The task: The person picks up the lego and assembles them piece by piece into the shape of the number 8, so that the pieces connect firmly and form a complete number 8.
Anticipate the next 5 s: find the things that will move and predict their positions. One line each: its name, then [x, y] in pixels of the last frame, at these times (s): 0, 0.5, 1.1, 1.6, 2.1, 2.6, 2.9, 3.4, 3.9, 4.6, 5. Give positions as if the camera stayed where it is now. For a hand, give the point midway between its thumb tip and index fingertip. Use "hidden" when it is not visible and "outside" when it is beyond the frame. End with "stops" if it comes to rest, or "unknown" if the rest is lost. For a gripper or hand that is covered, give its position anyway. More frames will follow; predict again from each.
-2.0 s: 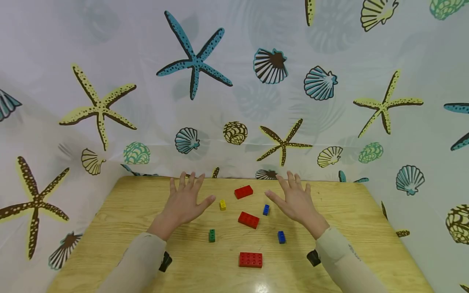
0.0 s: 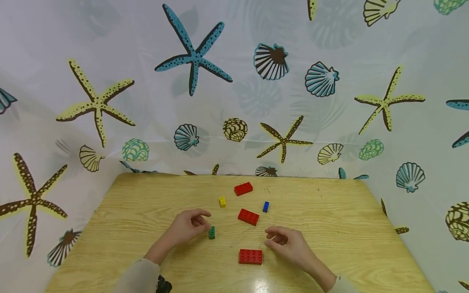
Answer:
small green lego brick: [212, 233] [212, 233] [212, 233] [212, 232] [212, 231] [212, 232] [213, 232] [216, 234] [221, 237] [229, 242] [235, 247]
left hand: [201, 213] [202, 217] [203, 219] [204, 220] [204, 222] [204, 223] [206, 223] [208, 225] [213, 228] [220, 234] [225, 239]
right hand: [250, 227] [246, 236] [244, 241] stops

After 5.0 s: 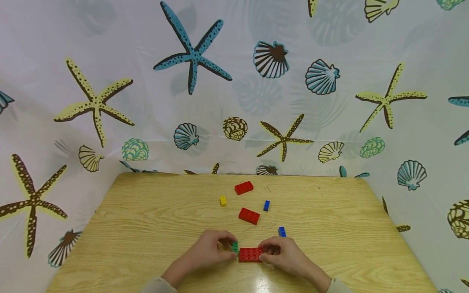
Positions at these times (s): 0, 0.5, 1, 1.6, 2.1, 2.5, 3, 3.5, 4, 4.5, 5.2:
small green lego brick: [235, 247] [239, 250] [241, 251] stops

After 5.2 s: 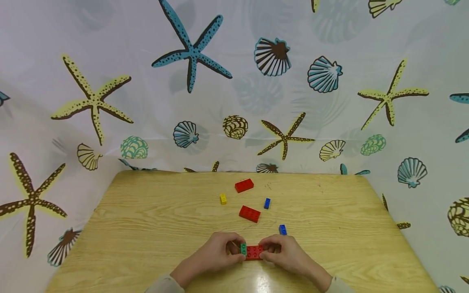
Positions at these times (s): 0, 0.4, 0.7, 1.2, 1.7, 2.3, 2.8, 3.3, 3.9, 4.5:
right hand: [245, 239] [244, 239] [248, 234] [262, 219] [267, 217] [267, 221] [266, 221] [266, 221] [265, 222] [259, 225]

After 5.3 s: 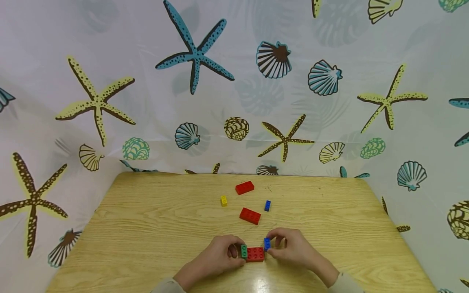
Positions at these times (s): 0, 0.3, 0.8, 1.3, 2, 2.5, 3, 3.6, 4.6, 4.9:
small blue lego brick: [267, 243] [265, 246] [262, 249] stops

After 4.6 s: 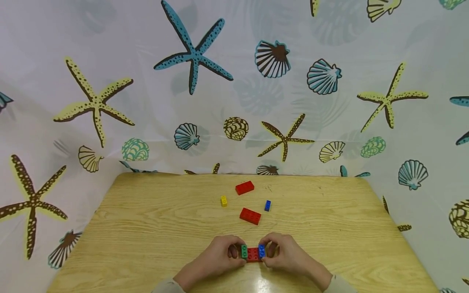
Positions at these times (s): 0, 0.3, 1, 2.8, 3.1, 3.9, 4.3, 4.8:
right hand: [246, 243] [246, 243] [249, 225] [244, 211] [243, 211] [242, 211] [243, 212] [244, 215]

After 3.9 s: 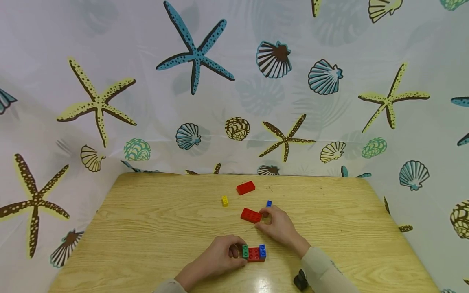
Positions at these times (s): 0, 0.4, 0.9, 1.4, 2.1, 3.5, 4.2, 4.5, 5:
long red lego brick: [251, 216] [252, 216] [252, 222] [254, 225] [257, 235] [255, 248] stops
left hand: [235, 244] [234, 244] [234, 244] [234, 244] [234, 243] [234, 244] [235, 245] [237, 240] [236, 234]
right hand: [243, 211] [244, 212] [245, 215] [247, 218] [250, 228] [247, 237] stops

